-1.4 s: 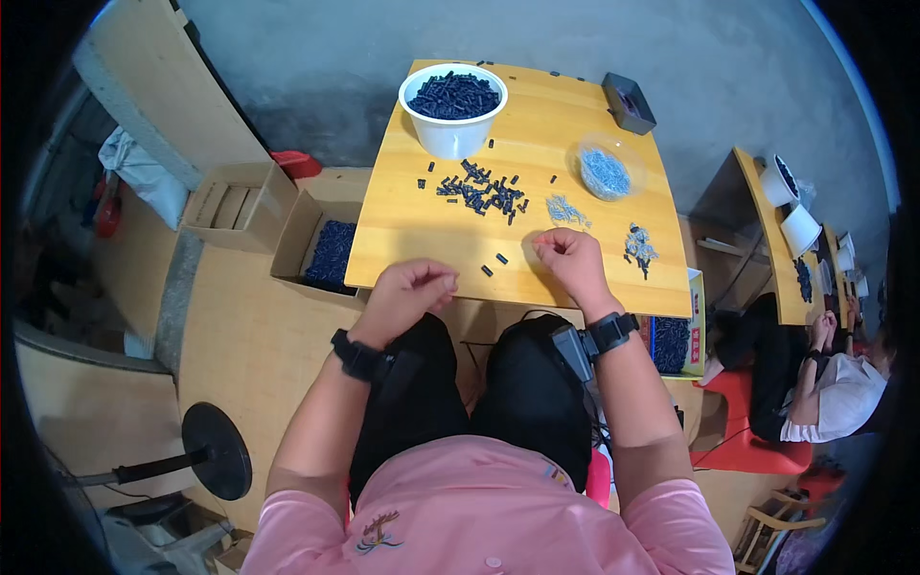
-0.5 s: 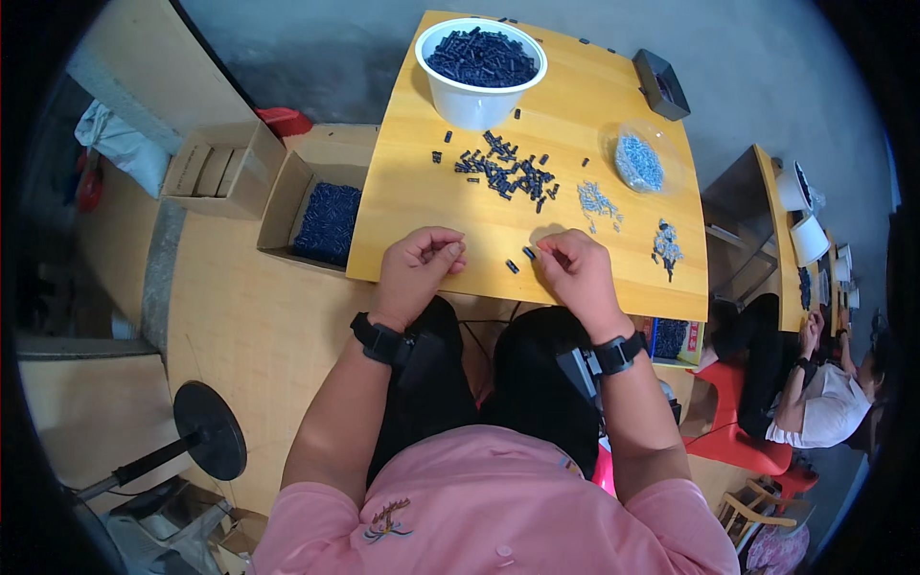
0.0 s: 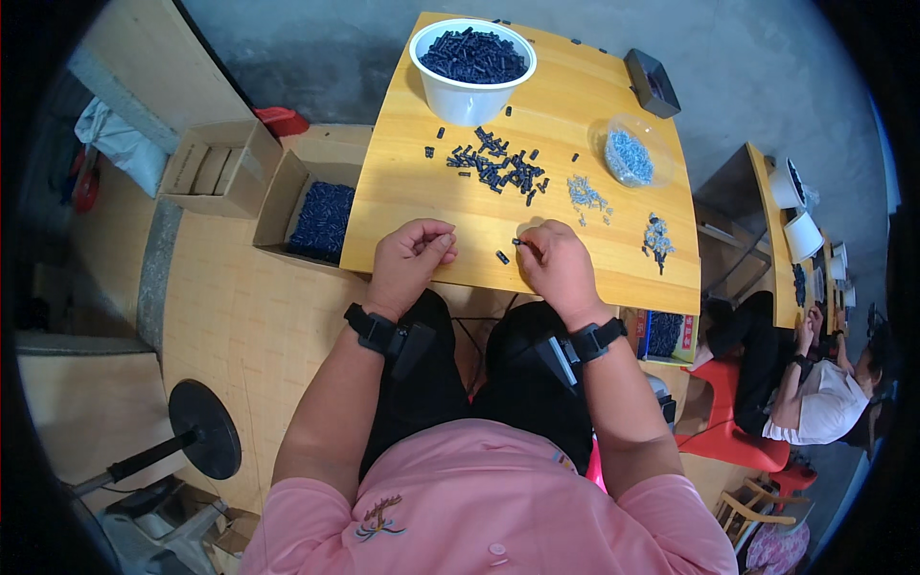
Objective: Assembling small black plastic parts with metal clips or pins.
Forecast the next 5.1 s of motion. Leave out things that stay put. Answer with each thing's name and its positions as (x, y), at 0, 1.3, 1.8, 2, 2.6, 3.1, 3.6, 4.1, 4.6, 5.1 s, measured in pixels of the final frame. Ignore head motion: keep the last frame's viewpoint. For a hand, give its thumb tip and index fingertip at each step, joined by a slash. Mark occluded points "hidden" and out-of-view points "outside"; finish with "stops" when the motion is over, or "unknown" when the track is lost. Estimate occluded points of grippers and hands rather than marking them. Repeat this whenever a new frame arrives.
black plastic sleeve: (517, 241) (529, 299) (531, 303) (531, 305) (540, 313) (534, 308) (534, 304) (523, 299) hidden hidden
left hand: (447, 237)/(450, 230) (528, 309)/(531, 267) (531, 313)/(535, 279) (532, 311)/(538, 280) (523, 309)/(528, 288) (525, 315)/(525, 288) (519, 310)/(527, 286) (521, 304)/(526, 283) (518, 302)/(522, 304) (502, 272)/(504, 275)
right hand: (528, 247)/(528, 241) (538, 308)/(541, 294) (539, 317)/(535, 296) (541, 321)/(535, 298) (548, 318)/(549, 305) (545, 318)/(547, 305) (540, 315)/(547, 300) (529, 314)/(532, 295) (524, 317)/(529, 297) (595, 234)/(598, 234)

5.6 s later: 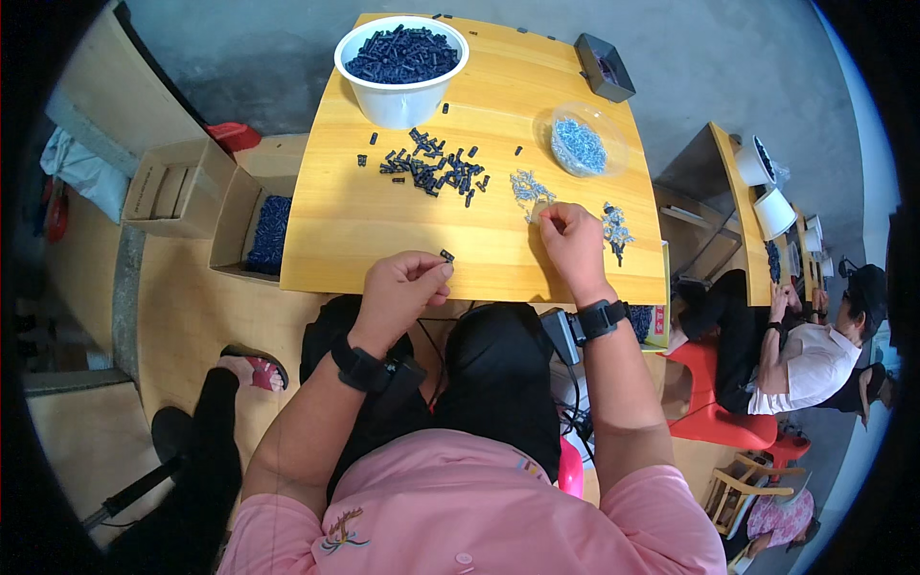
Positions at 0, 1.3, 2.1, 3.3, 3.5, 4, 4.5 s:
black plastic sleeve: hidden (494, 307) (477, 297) (491, 329) (490, 338) (488, 324) (489, 318)
small metal clip: (540, 214) (504, 303) (495, 305) (492, 323) (491, 332) (493, 322) (496, 318)
left hand: (447, 267)/(448, 268) (487, 317)/(492, 305) (475, 304)/(480, 290) (485, 341)/(492, 324) (489, 346)/(492, 340) (486, 332)/(491, 322) (488, 329)/(491, 317)
right hand: (546, 219)/(547, 221) (512, 304)/(514, 293) (508, 308)/(506, 298) (510, 338)/(498, 323) (501, 341)/(490, 328) (503, 325)/(501, 309) (505, 323)/(497, 305)

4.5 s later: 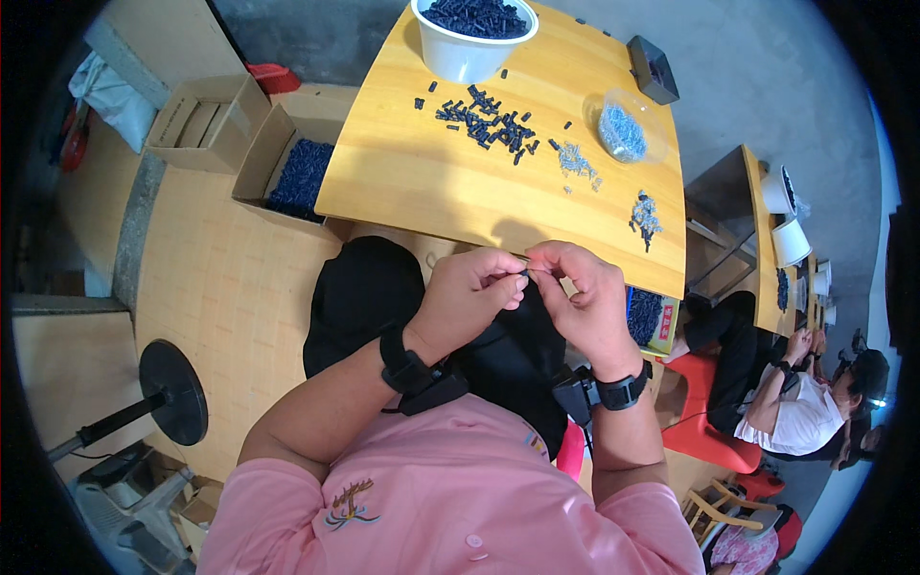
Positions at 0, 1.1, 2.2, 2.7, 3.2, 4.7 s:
black plastic sleeve: (523, 272) (518, 266) hidden hidden hidden (481, 203)
right hand: (542, 276)/(537, 255) (522, 284)/(529, 264) unknown

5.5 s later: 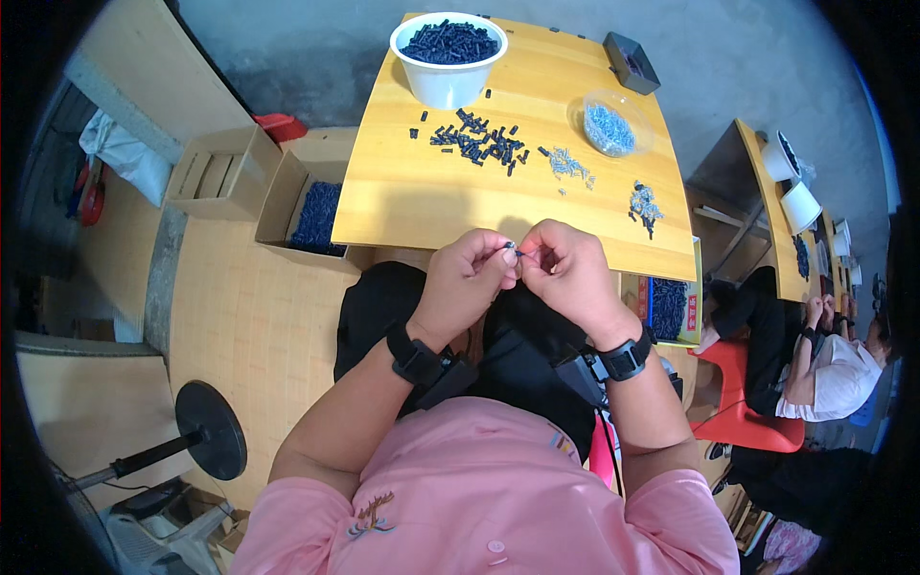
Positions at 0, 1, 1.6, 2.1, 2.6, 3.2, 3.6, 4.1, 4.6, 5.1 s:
black plastic sleeve: (510, 246) (525, 263) (530, 261) (537, 266) (538, 268) (538, 269) (538, 269) (530, 250) (529, 258) (527, 265)
small black plastic plug: (522, 254) (534, 258) (539, 258) (549, 258) (545, 264) (545, 268) hidden hidden hidden hidden
left hand: (510, 253)/(514, 247) (520, 274)/(525, 258) (525, 271)/(530, 261) (534, 274)/(540, 267) unknown
right hand: (527, 262)/(531, 257) (542, 260)/(541, 250) (547, 260)/(547, 251) (559, 256)/(559, 248) (553, 264)/(555, 257) (551, 269)/(553, 262) (549, 269)/(548, 267) (534, 274)/(530, 241) (534, 277)/(538, 245) (531, 286)/(536, 257)

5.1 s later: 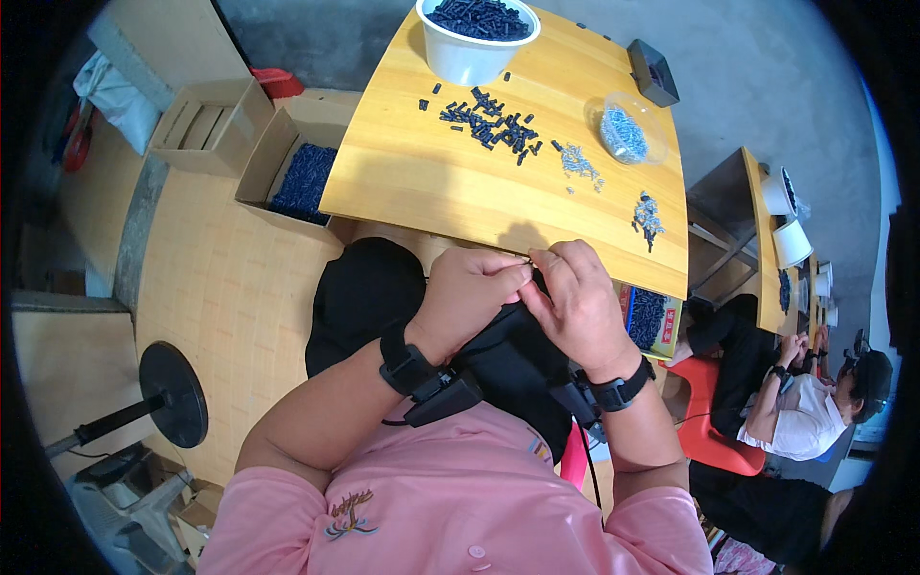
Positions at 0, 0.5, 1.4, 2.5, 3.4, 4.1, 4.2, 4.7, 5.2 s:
black plastic sleeve: (528, 262) hidden hidden hidden (348, 191) hidden hidden hidden hidden
black plastic sleeve: hidden hidden hidden hidden hidden hidden (521, 146) (538, 185) (523, 246)
left hand: (523, 272)/(529, 268) (522, 273)/(523, 273) (521, 295)/(518, 299) (523, 291)/(522, 296) (349, 198)/(357, 196) (293, 202)/(298, 199) (291, 200)/(296, 199) (281, 181)/(286, 178) (423, 123)/(462, 123)
right hand: (530, 284)/(540, 256) (527, 285)/(535, 269) (523, 309)/(542, 297) (520, 303)/(545, 299) (519, 246)/(532, 227) (525, 146)/(532, 140) (529, 144)/(535, 140) (547, 185)/(550, 181) (532, 244)/(534, 239)

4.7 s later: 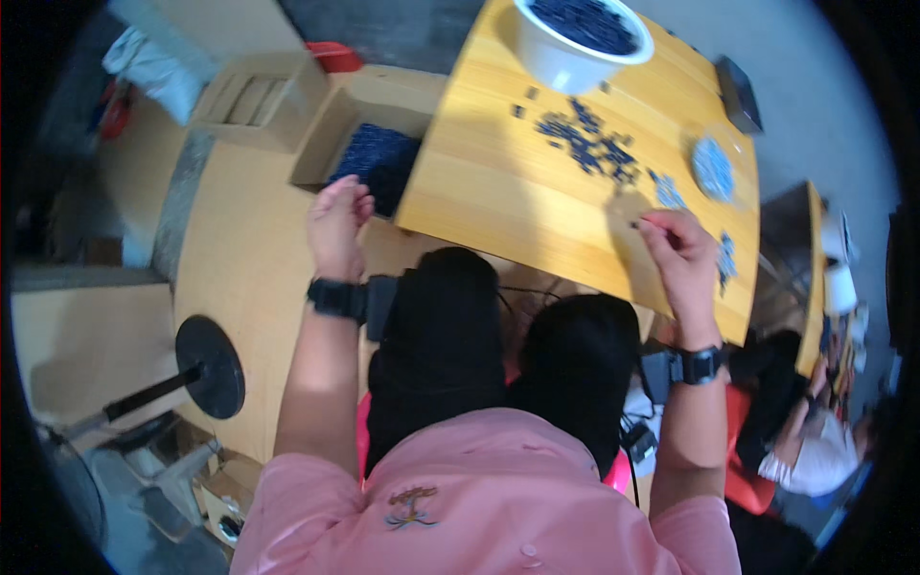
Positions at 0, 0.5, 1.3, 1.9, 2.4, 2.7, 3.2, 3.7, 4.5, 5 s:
black plastic sleeve: (635, 224) (615, 292) (605, 309) (621, 305) (611, 303) (610, 299) (609, 307) (607, 309) (587, 286) (576, 273)
left hand: (349, 181)/(354, 176) (586, 206)/(614, 197) (486, 277)/(537, 208) (507, 114)/(577, 95) (610, 311)/(608, 309) (600, 299)/(603, 303) (595, 307)/(599, 302) (602, 316)/(606, 297) (603, 307)/(604, 302) (571, 271)/(574, 276)
right hand: (645, 226)/(648, 222) (625, 292)/(627, 286) (616, 308)/(619, 302) (630, 305)/(629, 296) (620, 310)/(620, 301) (624, 312)/(625, 294) (613, 320)/(622, 306) (610, 321)/(621, 314) (609, 318)/(616, 306) (675, 244)/(673, 244)

